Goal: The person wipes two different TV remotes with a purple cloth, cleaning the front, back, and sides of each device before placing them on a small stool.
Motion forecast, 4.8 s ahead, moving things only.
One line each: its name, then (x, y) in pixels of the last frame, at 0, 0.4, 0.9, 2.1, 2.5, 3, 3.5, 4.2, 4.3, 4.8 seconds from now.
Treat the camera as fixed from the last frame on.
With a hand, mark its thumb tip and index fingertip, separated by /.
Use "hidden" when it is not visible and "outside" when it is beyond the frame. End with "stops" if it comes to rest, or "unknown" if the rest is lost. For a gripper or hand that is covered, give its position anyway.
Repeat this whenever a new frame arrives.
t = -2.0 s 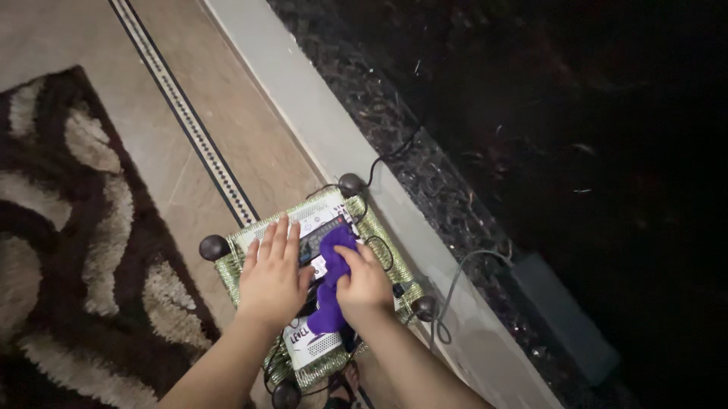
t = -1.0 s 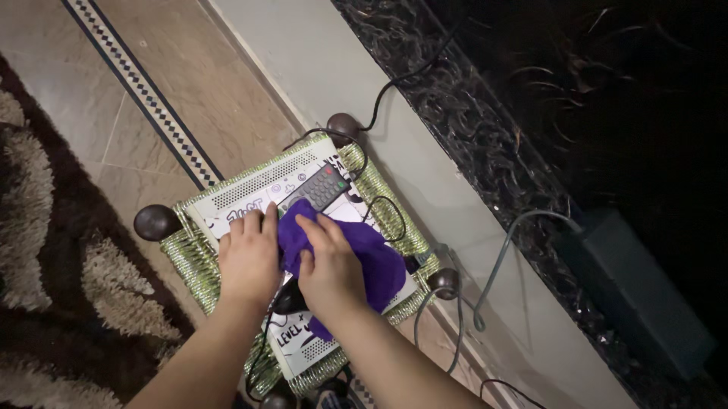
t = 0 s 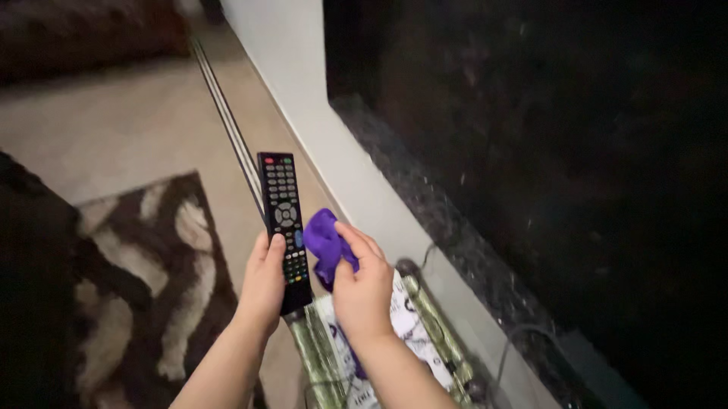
black TV remote: (287, 231) outside outside hidden hidden hidden hidden hidden hidden hidden
purple cloth: (328, 248) outside outside outside outside outside outside outside outside outside
left hand: (280, 236)/(293, 233) (19, 49)/(101, 39) outside outside outside outside outside outside outside outside
right hand: (347, 260)/(339, 226) (98, 67)/outside unknown

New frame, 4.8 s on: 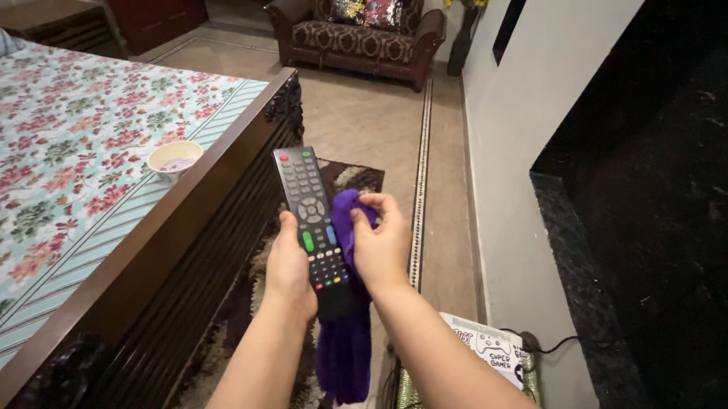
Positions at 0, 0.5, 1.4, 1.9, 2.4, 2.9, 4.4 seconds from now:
black TV remote: (315, 232) (298, 221) (276, 214) (307, 230) (281, 208) (278, 212) (245, 182)
purple cloth: (348, 267) (303, 227) (273, 211) (311, 182) (279, 205) (322, 275) (264, 196)
left hand: (286, 213)/(320, 209) (265, 202)/(299, 201) (253, 196)/(283, 190) (280, 203)/(311, 195) (253, 185)/(287, 175) (245, 192)/(278, 178) (207, 174)/(249, 171)
right hand: (348, 207)/(354, 197) (327, 236)/(300, 217) (287, 246)/(272, 208) (291, 182)/(304, 137) (301, 229)/(277, 194) (312, 179)/(323, 160) (256, 257)/(253, 208)

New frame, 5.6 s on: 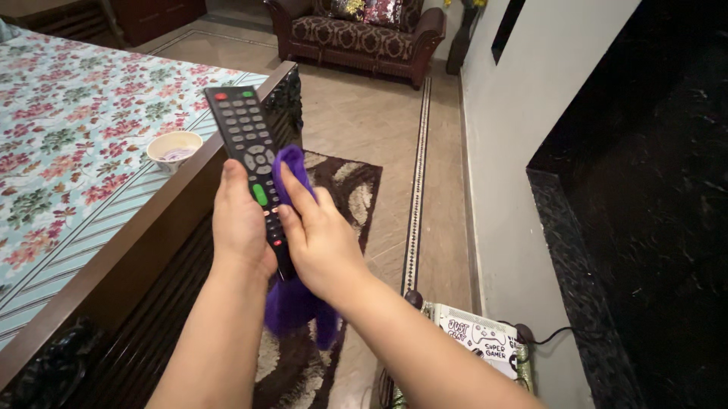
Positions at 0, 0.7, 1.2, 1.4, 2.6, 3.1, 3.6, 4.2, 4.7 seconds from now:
black TV remote: (262, 182) (251, 194) (281, 220) (281, 215) (268, 197) (246, 189) (196, 175) (235, 192) (285, 212)
purple cloth: (298, 233) (307, 224) (334, 244) (317, 224) (310, 281) (281, 199) (295, 218) (296, 231) (296, 196)
left hand: (228, 160)/(257, 149) (257, 180)/(243, 178) (257, 200)/(308, 202) (262, 196)/(306, 190) (249, 174)/(293, 160) (241, 158)/(270, 159) (211, 162)/(208, 153) (218, 175)/(246, 165) (268, 191)/(295, 170)
right hand: (283, 210)/(282, 165) (285, 241)/(292, 204) (350, 163)/(358, 138) (322, 165)/(331, 130) (253, 206)/(258, 162) (314, 224)/(318, 175) (318, 221)/(310, 217) (288, 178)/(296, 173) (283, 142)/(308, 139)

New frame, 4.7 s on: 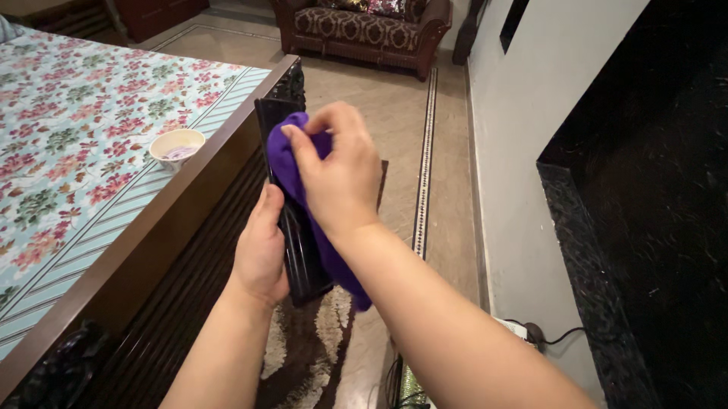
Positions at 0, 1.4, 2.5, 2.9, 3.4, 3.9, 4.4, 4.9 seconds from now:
black TV remote: (290, 204) (238, 175) (260, 168) (277, 209) (284, 204) (238, 170) (251, 169) (233, 150)
purple cloth: (301, 187) (275, 219) (272, 212) (299, 231) (311, 221) (300, 273) (309, 246) (309, 269)
left hand: (273, 182)/(300, 161) (205, 156)/(256, 131) (173, 170)/(259, 137) (228, 171)/(292, 147) (270, 181)/(298, 153) (197, 152)/(233, 124) (225, 158)/(263, 134) (214, 146)/(207, 125)
right hand: (287, 132)/(313, 129) (254, 217)/(238, 167) (245, 217)/(229, 178) (251, 155)/(241, 115) (278, 114)/(288, 79) (270, 205)/(279, 163) (265, 160)/(274, 115) (267, 202)/(277, 161)

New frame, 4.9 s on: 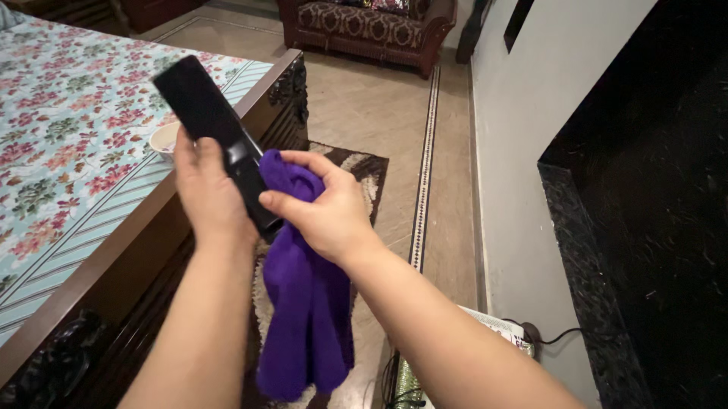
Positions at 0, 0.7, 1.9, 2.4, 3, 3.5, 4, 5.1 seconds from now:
black TV remote: (227, 148) (225, 177) (238, 163) (225, 165) (246, 171) (266, 158) (244, 174) (275, 175)
purple cloth: (305, 270) (305, 274) (293, 278) (325, 250) (275, 240) (291, 254) (300, 272) (291, 231)
left hand: (208, 143)/(201, 121) (205, 164)/(241, 166) (212, 172)/(270, 157) (200, 169)/(245, 151) (218, 179)/(264, 159) (242, 177)/(282, 154) (215, 181)/(253, 162) (258, 188)/(281, 165)
right hand: (262, 202)/(273, 159) (282, 249)/(265, 227) (269, 251)/(249, 235) (303, 196)/(300, 169) (251, 245)/(241, 198) (260, 176)/(252, 133) (290, 243)/(262, 219) (271, 202)/(265, 160)

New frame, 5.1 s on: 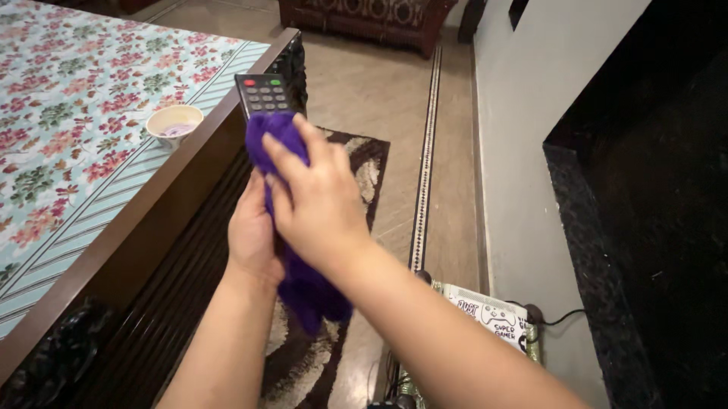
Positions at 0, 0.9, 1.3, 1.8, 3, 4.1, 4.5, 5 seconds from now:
black TV remote: (273, 159) (260, 169) (263, 171) (269, 161) (237, 160) (255, 152) (262, 164) (229, 147)
purple cloth: (290, 216) (296, 227) (320, 241) (303, 198) (297, 227) (276, 228) (308, 226) (272, 229)
left hand: (256, 172)/(279, 148) (242, 169)/(264, 147) (245, 165)/(267, 151) (251, 157)/(273, 133) (218, 157)/(246, 138) (243, 167)/(254, 140) (260, 166)/(262, 128) (218, 155)/(219, 119)
right hand: (270, 186)/(263, 143) (276, 170)/(261, 136) (291, 176)/(273, 151) (258, 144)/(255, 99) (259, 135)/(270, 105) (250, 181)/(243, 144) (266, 122)/(269, 71) (249, 191)/(228, 155)

